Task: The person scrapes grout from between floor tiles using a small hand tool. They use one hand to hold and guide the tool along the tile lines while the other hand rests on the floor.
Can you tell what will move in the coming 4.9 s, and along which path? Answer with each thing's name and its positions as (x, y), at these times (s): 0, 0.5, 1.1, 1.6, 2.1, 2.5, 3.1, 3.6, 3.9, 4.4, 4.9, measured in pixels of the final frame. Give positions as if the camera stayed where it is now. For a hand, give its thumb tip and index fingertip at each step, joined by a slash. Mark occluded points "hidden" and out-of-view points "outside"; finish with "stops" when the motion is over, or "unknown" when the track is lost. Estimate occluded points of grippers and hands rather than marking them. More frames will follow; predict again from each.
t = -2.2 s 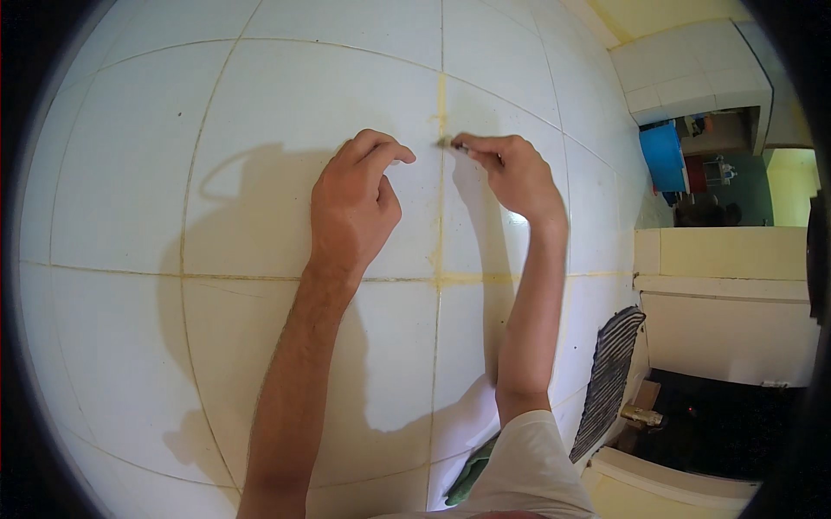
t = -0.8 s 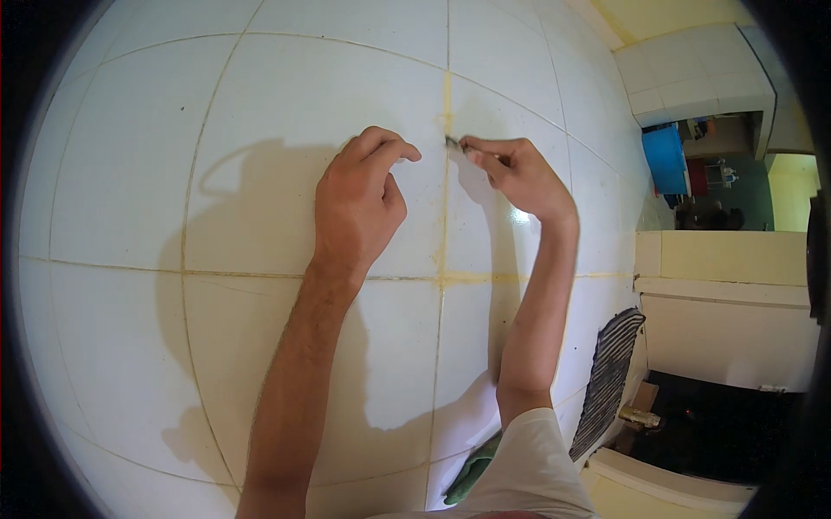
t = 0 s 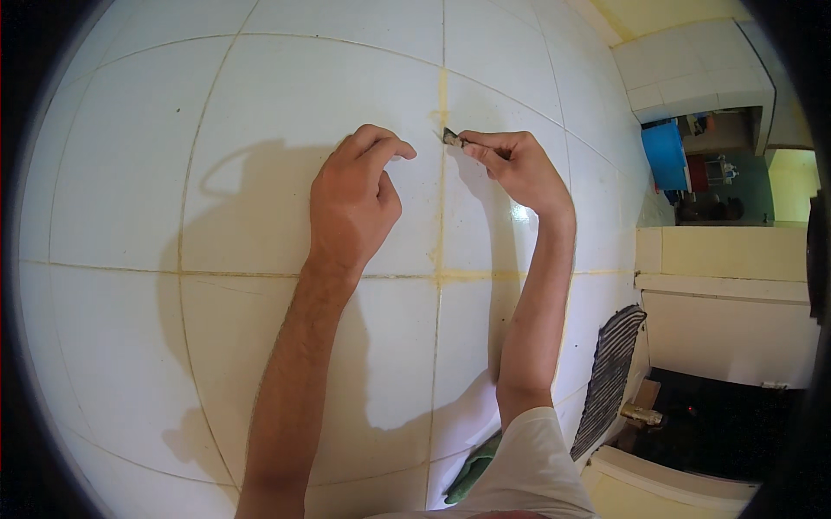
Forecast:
small metal scraper tool: (458, 140) (459, 160) (465, 153) (465, 142) (463, 144) (463, 147) (482, 134) (469, 139) (462, 136) (456, 144) (459, 130)
right hand: (464, 154)/(460, 145) (464, 162)/(458, 152) (472, 162)/(459, 154) (472, 151)/(464, 147) (470, 154)/(466, 149) (468, 155)/(461, 149) (487, 149)/(478, 127) (475, 151)/(471, 132) (464, 144)/(463, 132) (459, 154)/(462, 144) (460, 144)/(464, 136)

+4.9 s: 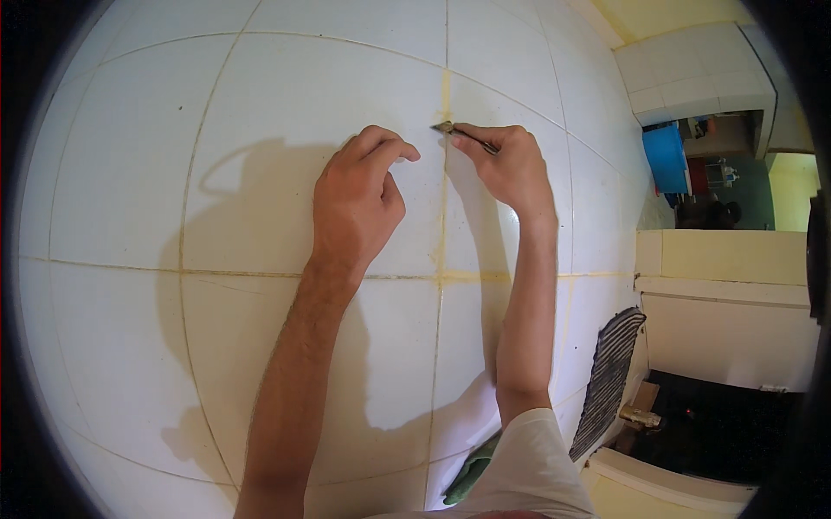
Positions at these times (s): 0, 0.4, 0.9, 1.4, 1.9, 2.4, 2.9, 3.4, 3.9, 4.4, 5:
small metal scraper tool: (458, 131) (473, 146) (468, 133) (469, 143) (468, 127) (464, 127) (460, 122) (459, 131) (458, 138) (454, 121) (444, 126)
right hand: (459, 145)/(463, 137) (477, 155)/(476, 151) (470, 147)/(467, 135) (473, 149)/(470, 142) (468, 142)/(466, 131) (467, 144)/(463, 132) (472, 145)/(463, 129) (471, 146)/(463, 129) (470, 148)/(461, 132) (469, 146)/(459, 128) (460, 148)/(449, 134)

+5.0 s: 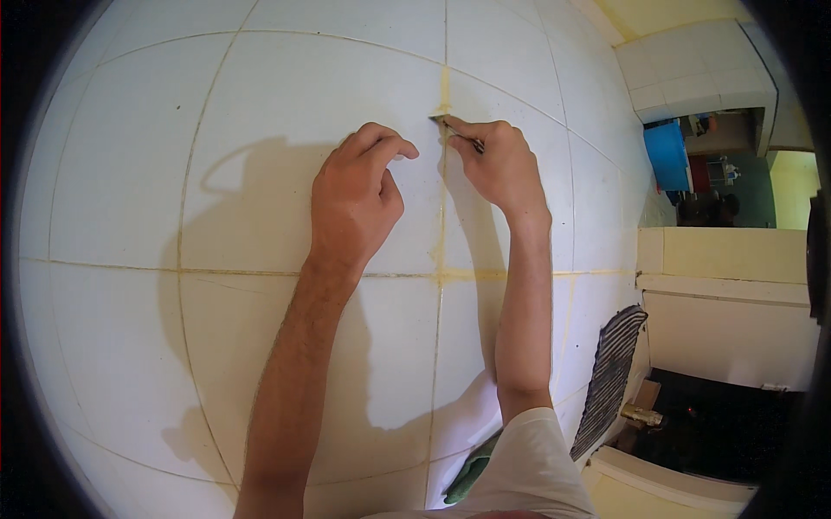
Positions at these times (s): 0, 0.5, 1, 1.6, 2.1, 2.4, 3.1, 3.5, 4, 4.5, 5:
small metal scraper tool: (445, 123) (462, 132) (459, 134) (464, 127) (466, 133) (465, 134) (466, 131) (462, 130) (467, 137) (452, 113) (451, 136)
right hand: (461, 145)/(451, 131) (475, 136)/(467, 125) (461, 142)/(461, 134) (462, 136)/(452, 127) (471, 141)/(454, 127) (472, 144)/(454, 128) (468, 138)/(453, 122) (467, 138)/(452, 124) (478, 145)/(451, 125) (478, 143)/(451, 119) (485, 161)/(456, 141)

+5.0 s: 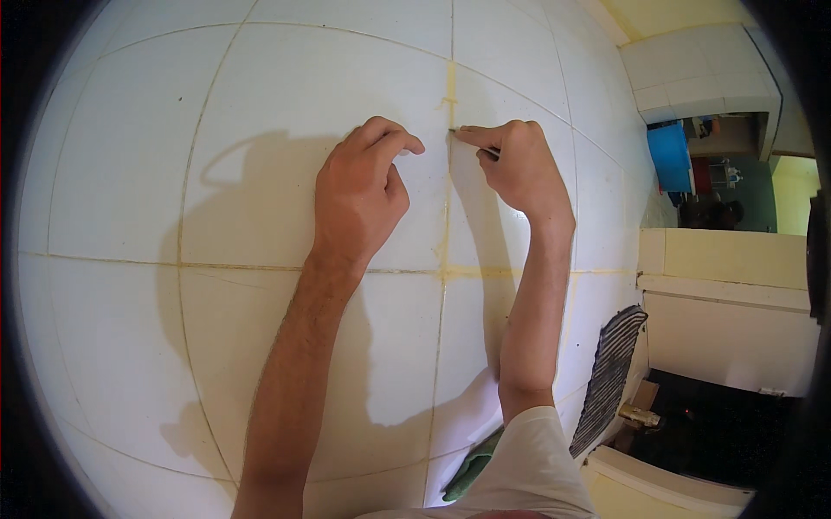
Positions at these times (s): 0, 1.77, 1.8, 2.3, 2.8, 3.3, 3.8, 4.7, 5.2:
small metal scraper tool: (458, 132) (464, 120) (464, 119) (462, 116) (466, 135) (467, 117) (465, 133) (463, 116) (469, 115)
right hand: (492, 158)/(463, 138) (474, 134)/(463, 122) (475, 132)/(464, 120) (470, 130)/(463, 120) (472, 136)/(461, 124) (474, 126)/(467, 115) (474, 136)/(464, 127) (471, 122)/(466, 117) (475, 119)/(470, 116)

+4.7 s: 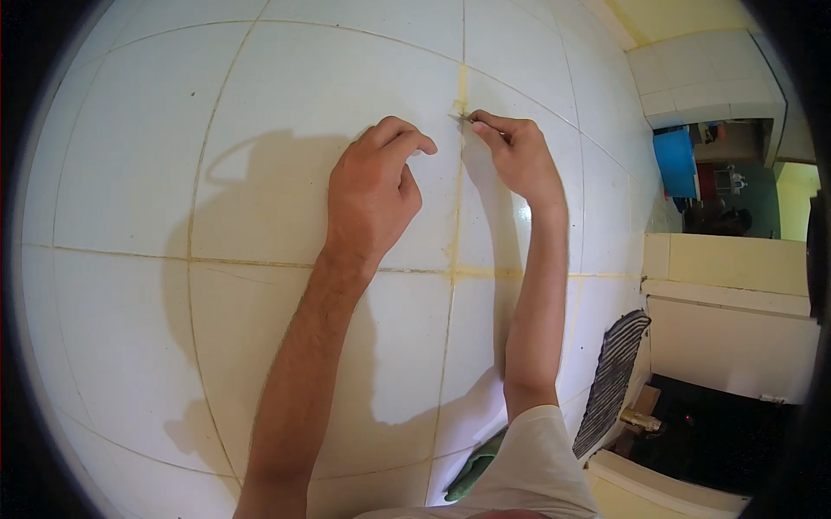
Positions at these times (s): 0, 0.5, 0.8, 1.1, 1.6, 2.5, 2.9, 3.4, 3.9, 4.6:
small metal scraper tool: (470, 119) (475, 118) (476, 126) (475, 122) (473, 142) (470, 118) (471, 136) (473, 140) (493, 135) (514, 121)
right hand: (477, 125)/(473, 120) (481, 123)/(476, 119) (481, 126)/(477, 123) (479, 128)/(476, 123) (474, 148)/(472, 140) (476, 128)/(471, 125) (478, 137)/(473, 133) (477, 150)/(472, 138) (504, 144)/(503, 136) (531, 129)/(522, 118)

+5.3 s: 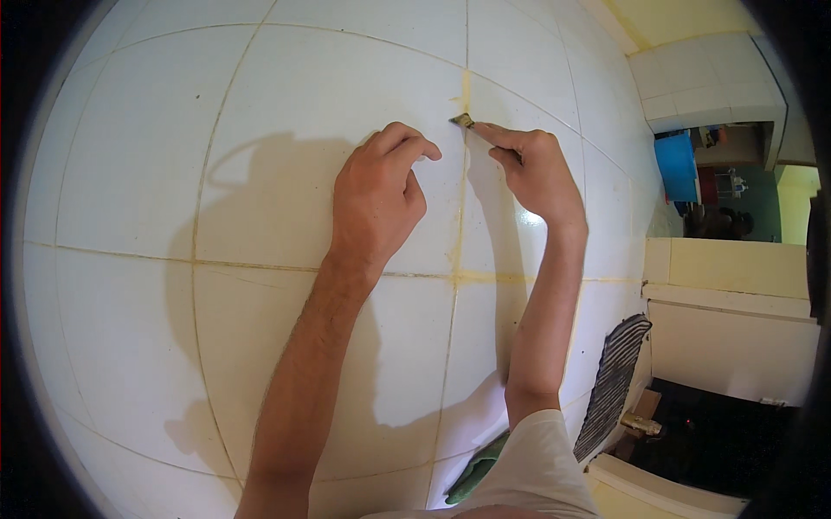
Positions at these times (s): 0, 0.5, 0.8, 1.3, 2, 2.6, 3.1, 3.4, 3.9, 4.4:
small metal scraper tool: (473, 125) (491, 113) (487, 117) (481, 121) (484, 134) (479, 135) (480, 133) (492, 119) (490, 140) (485, 138)
right hand: (498, 152)/(477, 123) (511, 132)/(497, 107) (509, 137)/(493, 111) (491, 144)/(482, 119) (490, 146)/(484, 130) (485, 153)/(478, 138) (488, 154)/(478, 135) (495, 142)/(487, 124) (493, 161)/(487, 140) (489, 153)/(481, 130)

